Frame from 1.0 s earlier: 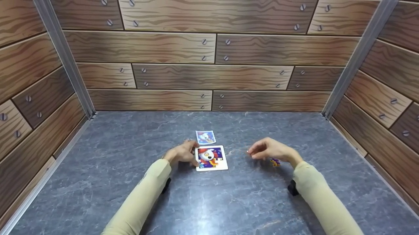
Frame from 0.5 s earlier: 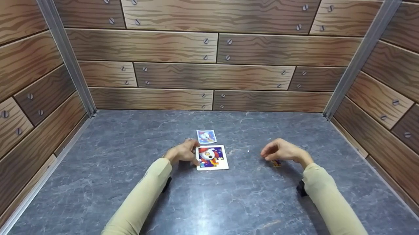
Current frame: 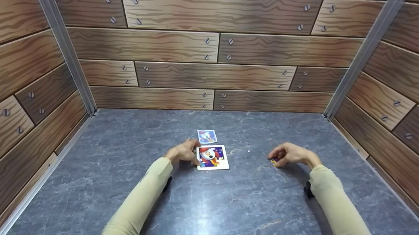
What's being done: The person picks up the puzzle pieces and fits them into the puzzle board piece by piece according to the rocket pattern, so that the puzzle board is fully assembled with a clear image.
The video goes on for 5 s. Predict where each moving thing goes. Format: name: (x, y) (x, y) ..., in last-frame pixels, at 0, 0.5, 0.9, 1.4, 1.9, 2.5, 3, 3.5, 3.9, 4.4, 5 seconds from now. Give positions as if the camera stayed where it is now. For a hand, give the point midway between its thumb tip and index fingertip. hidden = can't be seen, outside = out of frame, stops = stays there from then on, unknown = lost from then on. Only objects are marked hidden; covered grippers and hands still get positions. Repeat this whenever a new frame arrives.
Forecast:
purple and yellow puzzle piece: (276, 161) (276, 162) (275, 159) (264, 155) (250, 155) (236, 157) (226, 161) (221, 162) stops
right hand: (277, 164) (278, 166) (277, 163) (266, 157) (254, 156) (240, 158) (232, 160) (229, 161) (225, 162) stops

